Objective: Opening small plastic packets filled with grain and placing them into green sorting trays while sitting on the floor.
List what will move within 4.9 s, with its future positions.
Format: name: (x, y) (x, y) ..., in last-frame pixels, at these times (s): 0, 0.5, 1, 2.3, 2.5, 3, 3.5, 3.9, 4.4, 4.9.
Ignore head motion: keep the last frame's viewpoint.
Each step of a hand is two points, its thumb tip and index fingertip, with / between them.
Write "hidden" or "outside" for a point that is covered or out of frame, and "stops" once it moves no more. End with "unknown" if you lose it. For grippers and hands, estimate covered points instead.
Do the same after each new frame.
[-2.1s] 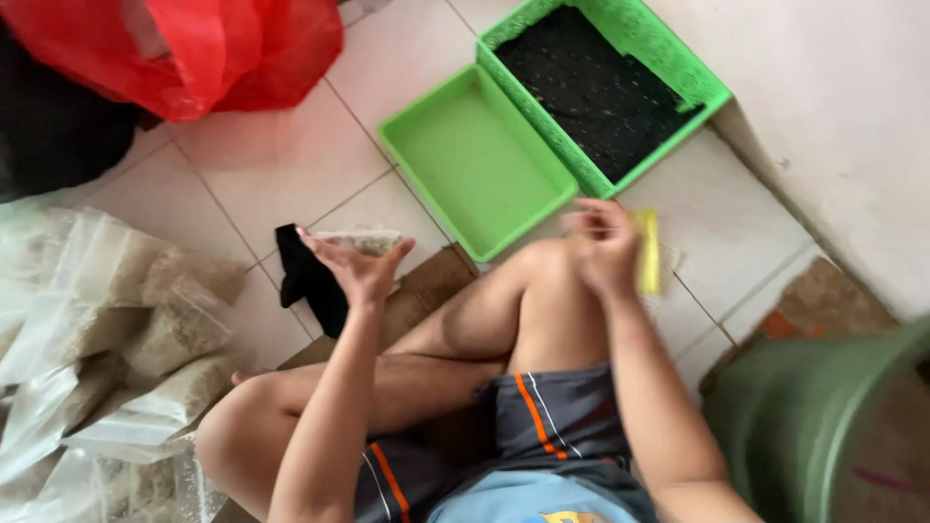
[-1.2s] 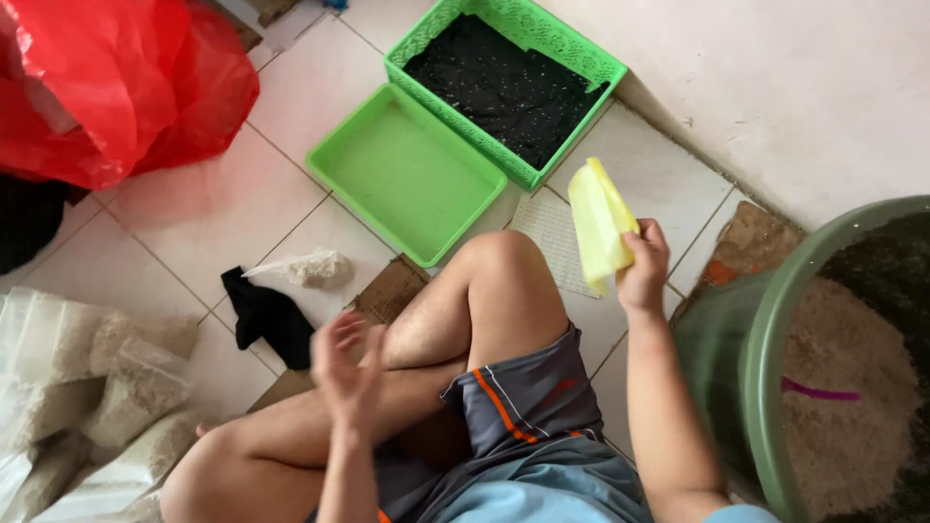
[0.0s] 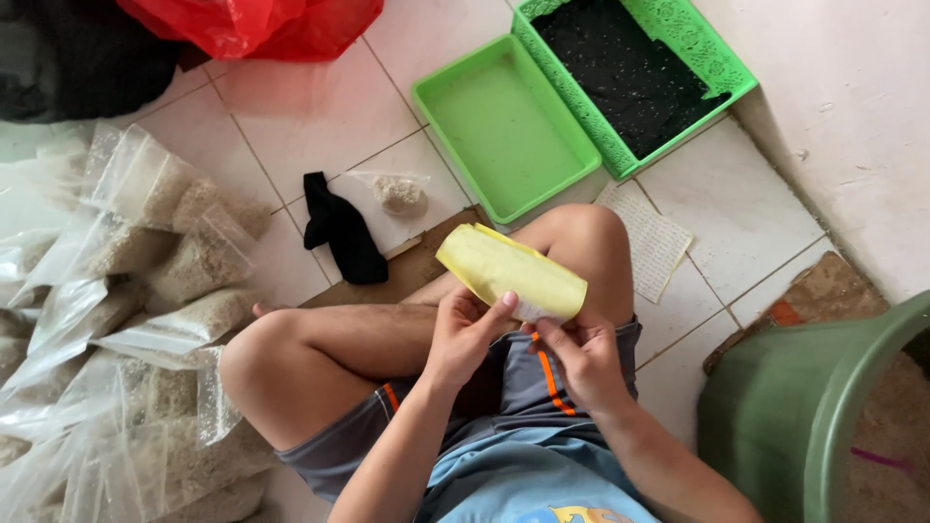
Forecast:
yellow sticker sheet: (511, 273) (478, 312) (471, 306) (461, 295) (465, 293) (469, 293) (474, 294) (477, 295) (512, 260) (594, 284)
tiny white sticker label: hidden hidden hidden hidden hidden hidden (487, 329) (544, 317) (617, 301) (723, 296)
left hand: (507, 292)/(504, 286) (484, 320)/(494, 335) (469, 324)/(493, 325) (468, 321)/(492, 332) (466, 318)/(491, 327) (467, 319)/(492, 315) (468, 321)/(493, 313) (470, 319)/(495, 314) (503, 280)/(519, 278) (545, 293)/(552, 308)
right hand: (543, 323)/(542, 308) (503, 350)/(507, 332) (488, 332)/(488, 326) (478, 326)/(482, 321) (479, 327)/(485, 318) (485, 332)/(490, 326) (492, 328)/(496, 323) (487, 330)/(487, 327) (619, 303)/(628, 298) (715, 304)/(729, 295)

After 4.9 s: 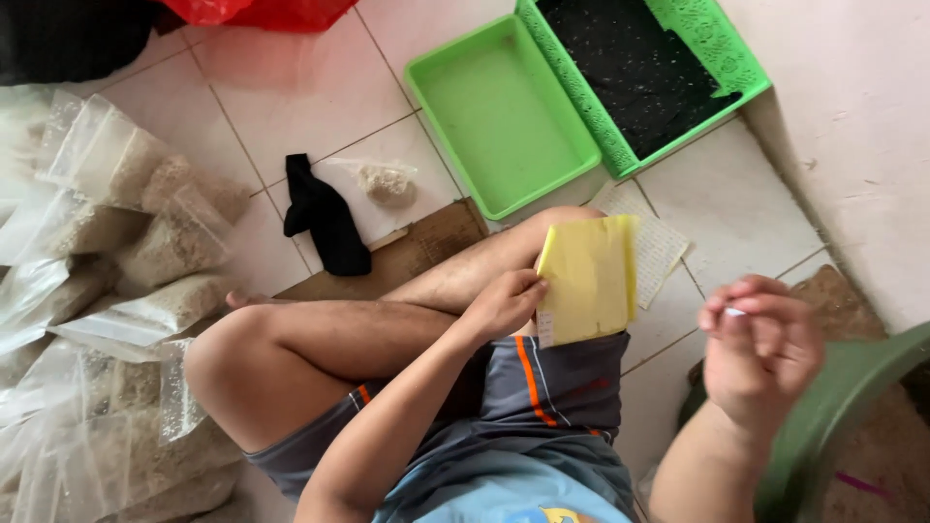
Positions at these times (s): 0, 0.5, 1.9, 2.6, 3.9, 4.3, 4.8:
small clear bag of grain: (384, 182) (384, 182) (358, 132) (356, 133) (363, 140) stops
yellow sticker sheet: (587, 279) (580, 259) stops
tiny white sticker label: (734, 311) hidden (339, 115) (332, 107) (335, 109) stops
left hand: (541, 288)/(546, 303) (349, 207)/(307, 176) (305, 90)/(323, 98) (308, 92)/(325, 97) (340, 115)/(331, 99) (338, 115)/(320, 92) (337, 116)/(317, 93)
right hand: (724, 318)/(741, 310) (492, 293)/(493, 288) (344, 118)/(346, 107) (340, 106)/(347, 85) (346, 112)/(348, 92) (347, 114)/(347, 94) (350, 117)/(355, 93)

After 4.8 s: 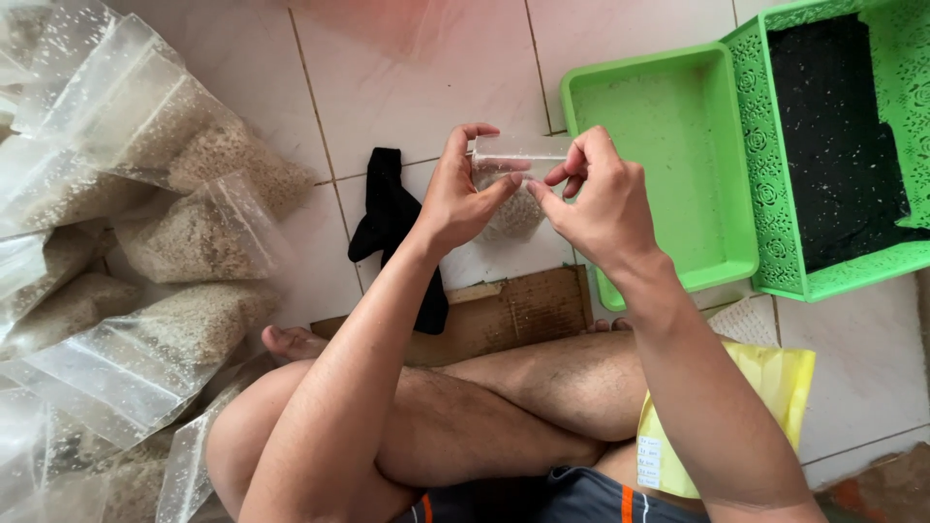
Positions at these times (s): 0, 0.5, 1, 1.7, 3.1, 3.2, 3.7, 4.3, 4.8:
small clear bag of grain: (514, 198) (519, 192) (522, 207) (521, 211) stops
left hand: (517, 179)/(497, 134) (512, 177)/(487, 127) (516, 186)/(502, 144) (518, 190)/(502, 136) stops
right hand: (537, 188)/(571, 172) (553, 160)/(553, 132) (566, 147)/(548, 166) (527, 189)/(557, 156) (534, 192)/(560, 150) (537, 191)/(561, 150) (539, 190)/(560, 151) stops

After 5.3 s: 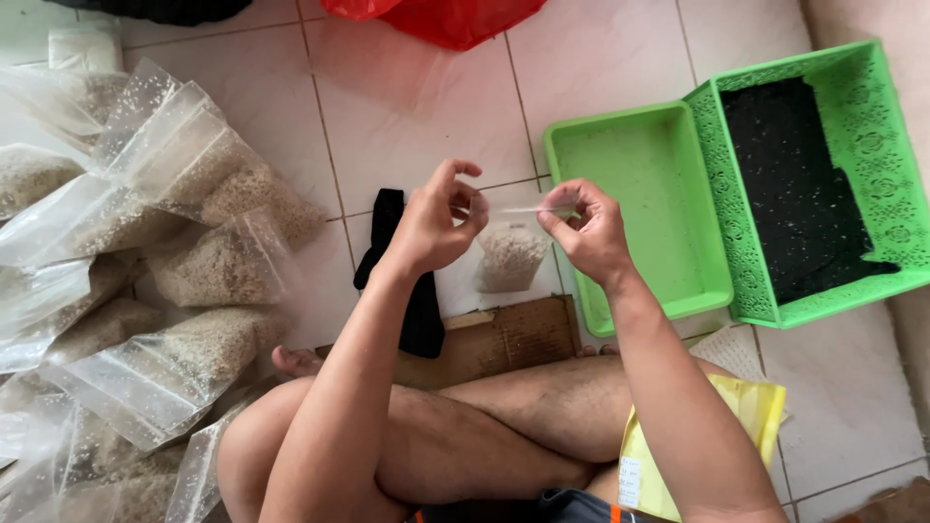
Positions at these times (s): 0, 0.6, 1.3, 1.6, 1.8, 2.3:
small clear bag of grain: (511, 250) (511, 259) (543, 230) (748, 149) (864, 146) (849, 112)
left hand: (484, 216)/(477, 176) (484, 226)/(484, 197) (480, 268)/(471, 216) (468, 277)/(460, 236) (468, 274)/(459, 237) (455, 292)/(445, 250)
right hand: (539, 215)/(549, 202) (538, 234)/(538, 207) (585, 222)/(590, 233) (847, 151)/(834, 151) outside (917, 106)/(915, 95)

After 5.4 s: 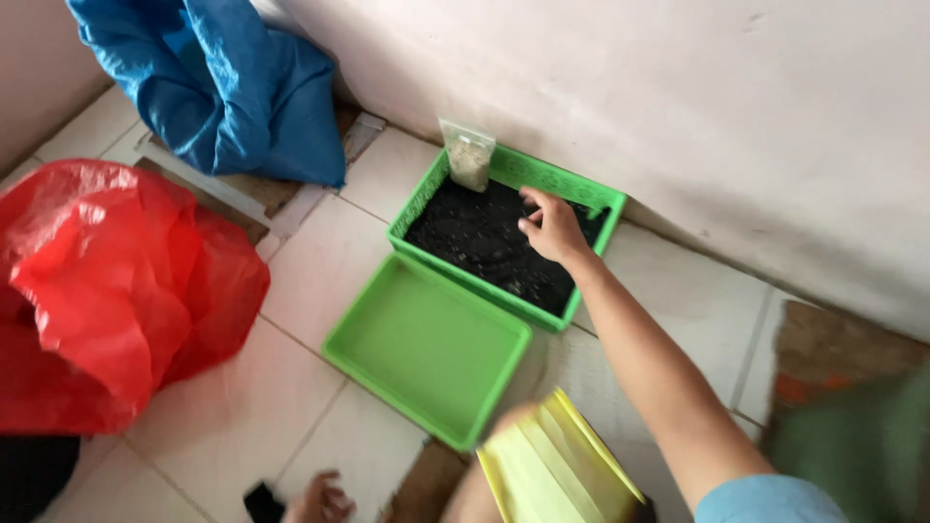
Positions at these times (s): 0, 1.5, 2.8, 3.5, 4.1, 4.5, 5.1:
black cloth: (264, 504) (264, 504) (264, 504) (264, 504) (289, 513) outside outside
left hand: (351, 500)/(340, 469) outside outside/(317, 489) outside outside outside outside
right hand: (526, 225)/(521, 192) outside outside outside/(280, 479) outside outside outside

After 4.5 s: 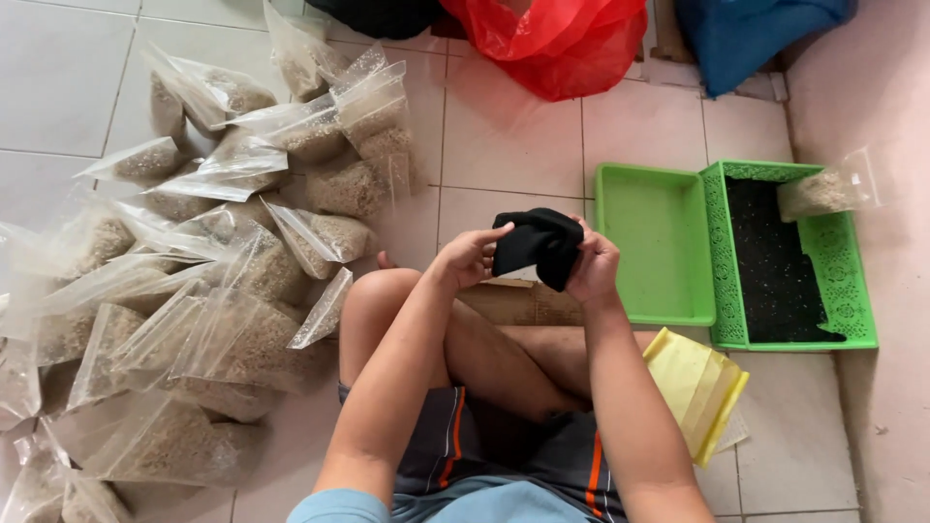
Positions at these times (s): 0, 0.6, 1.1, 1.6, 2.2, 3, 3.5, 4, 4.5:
black cloth: (538, 245) (504, 253) (539, 273) (555, 288) (582, 311) (600, 243) (572, 216) stops
small clear bag of grain: (323, 311) (323, 311) (323, 311) (329, 306) (333, 310) (539, 234) (531, 229) stops
left hand: (514, 225)/(509, 237) (527, 243)/(527, 223) (494, 245)/(460, 213) (334, 324)/(313, 308) (333, 316)/(336, 327) (542, 231)/(539, 230) (538, 177)/(553, 190) (524, 175)/(549, 192) (525, 175)/(553, 195)
right hand: (578, 242)/(569, 212) (502, 268)/(502, 250) (565, 221)/(552, 229) (589, 250)/(569, 258) (595, 272)/(582, 273) (607, 247)/(577, 245) (549, 243)/(545, 237) (535, 260)/(535, 239) (537, 220)/(515, 228)

